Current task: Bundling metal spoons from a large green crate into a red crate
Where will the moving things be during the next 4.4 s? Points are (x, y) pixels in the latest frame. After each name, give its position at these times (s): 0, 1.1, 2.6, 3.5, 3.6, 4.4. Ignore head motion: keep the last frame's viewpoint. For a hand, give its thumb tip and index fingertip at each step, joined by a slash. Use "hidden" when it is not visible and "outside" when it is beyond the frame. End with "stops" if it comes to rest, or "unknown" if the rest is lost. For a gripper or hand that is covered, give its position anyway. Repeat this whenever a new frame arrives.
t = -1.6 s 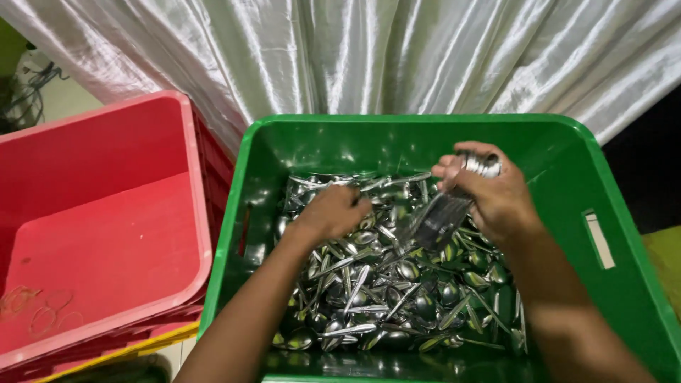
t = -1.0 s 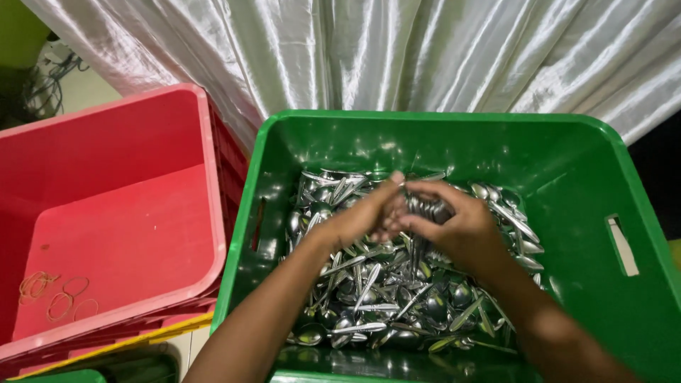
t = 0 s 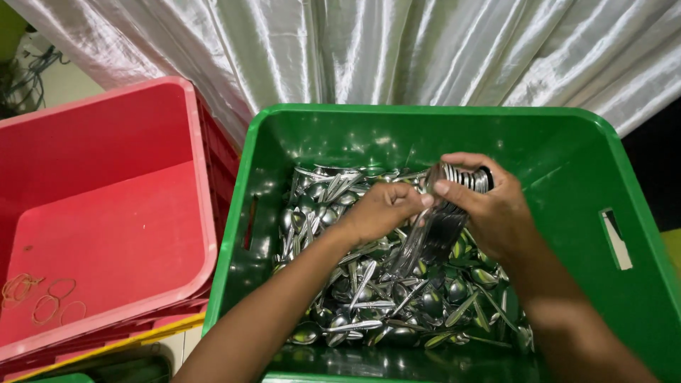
thick stack of metal spoons: (442, 213) (470, 214) outside outside outside outside
left hand: (426, 199)/(421, 212) (366, 201)/(372, 193) outside outside outside outside
right hand: (438, 192)/(448, 160) (452, 195)/(451, 171) (507, 345)/(506, 296) outside outside/(621, 380) outside/(467, 360)

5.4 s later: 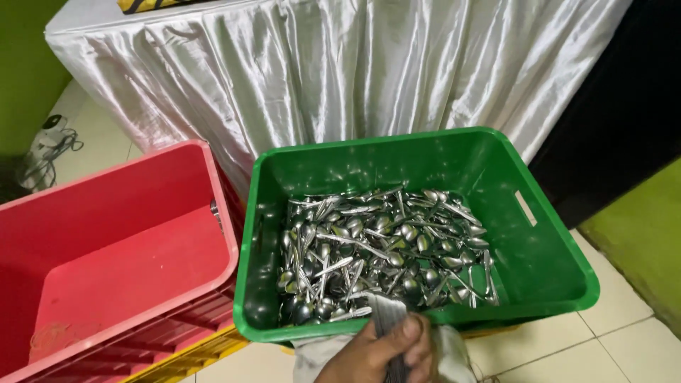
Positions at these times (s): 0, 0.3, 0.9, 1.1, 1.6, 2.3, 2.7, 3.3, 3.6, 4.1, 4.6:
thick stack of metal spoons: (392, 335) (403, 340) (401, 360) (381, 362) (338, 218) (342, 225) (345, 225) (361, 240) (380, 248) (386, 255) (390, 255)
left hand: (415, 325)/(412, 358) (436, 317)/(429, 351) (423, 359)/outside (383, 331)/(404, 358) (353, 220)/(343, 239) (357, 227)/(347, 259) (363, 228)/(347, 253) (365, 255)/(352, 259) (370, 257)/(361, 257) (377, 271)/(368, 245) (378, 272)/(366, 254)

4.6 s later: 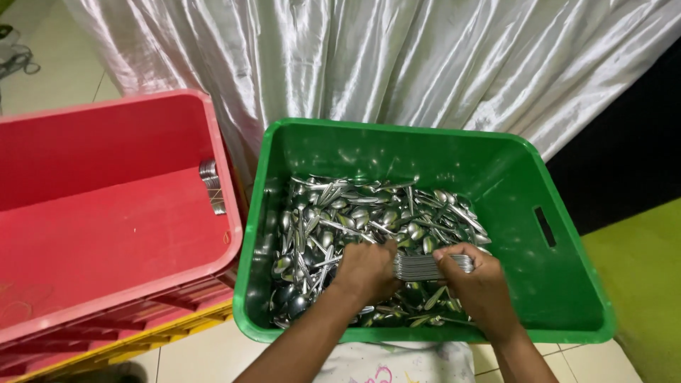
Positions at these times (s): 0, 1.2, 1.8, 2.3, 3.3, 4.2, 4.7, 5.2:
thick stack of metal spoons: (413, 267) (372, 215) (400, 264) (391, 250) (415, 277) (412, 284) (408, 280) (388, 251)
yellow rubber band: hidden (387, 236) (391, 246) (395, 255) (432, 282) (401, 284) (400, 280) (392, 265)
left hand: (393, 281)/(381, 259) (392, 250)/(389, 252) (386, 272)/(375, 243) (399, 272)/(386, 254) (376, 264)/(379, 252) (400, 301)/(416, 274) (402, 291)/(403, 282) (386, 275)/(386, 276)
right hand: (440, 259)/(434, 263) (471, 295)/(463, 251) (431, 267)/(424, 214) (453, 340)/(454, 345) (455, 278)/(438, 258) (442, 306)/(417, 286) (435, 295)/(426, 292) (438, 315)/(425, 315)

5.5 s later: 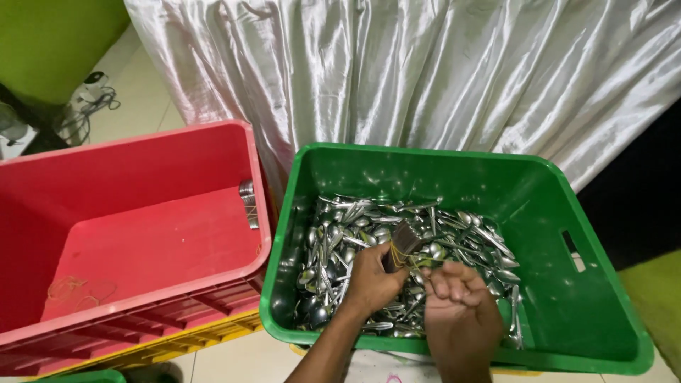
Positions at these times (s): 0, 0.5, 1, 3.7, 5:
thick stack of metal spoons: (398, 250) (402, 255) (416, 285) hidden hidden
left hand: (401, 271)/(406, 266) (384, 260)/(385, 247) (394, 271)/(398, 270) (224, 175)/(220, 177) (393, 250)/(391, 236)
right hand: (460, 293)/(447, 268) (448, 260)/(442, 235) (435, 278)/(433, 278) (511, 324)/(499, 309) (435, 266)/(430, 249)

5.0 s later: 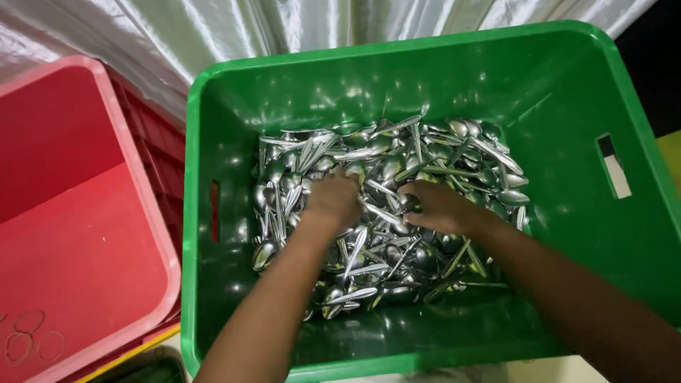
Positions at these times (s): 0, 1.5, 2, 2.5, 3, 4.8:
small bunch of metal spoons: (410, 202) (445, 206) (480, 164) (499, 144) (519, 144) (492, 171)
left hand: (357, 209)/(353, 187) (427, 182)/(434, 182) (420, 147)/(423, 148) (496, 216)/(486, 212) (400, 235)/(400, 208) unknown
right hand: (412, 219)/(403, 194) (426, 143)/(412, 152) (463, 143)/(452, 129) (508, 105)/(500, 80) (504, 103)/(504, 88) (461, 135)/(467, 125)

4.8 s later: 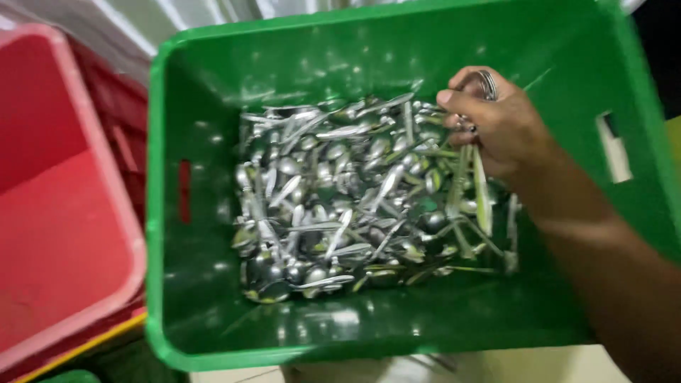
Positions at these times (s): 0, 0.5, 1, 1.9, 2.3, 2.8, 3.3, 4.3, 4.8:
small bunch of metal spoons: (472, 144) (457, 147) (419, 141) (403, 180) (422, 126) (410, 179) (409, 182) (414, 150) (406, 179)
right hand: (440, 103)/(447, 92) (420, 116)/(420, 110) (395, 150)/(395, 139) (410, 187)/(396, 173) (406, 123)/(403, 114) (370, 180)/(372, 149) (410, 162)/(381, 138) (379, 179)/(389, 147) (402, 168)/(381, 140)

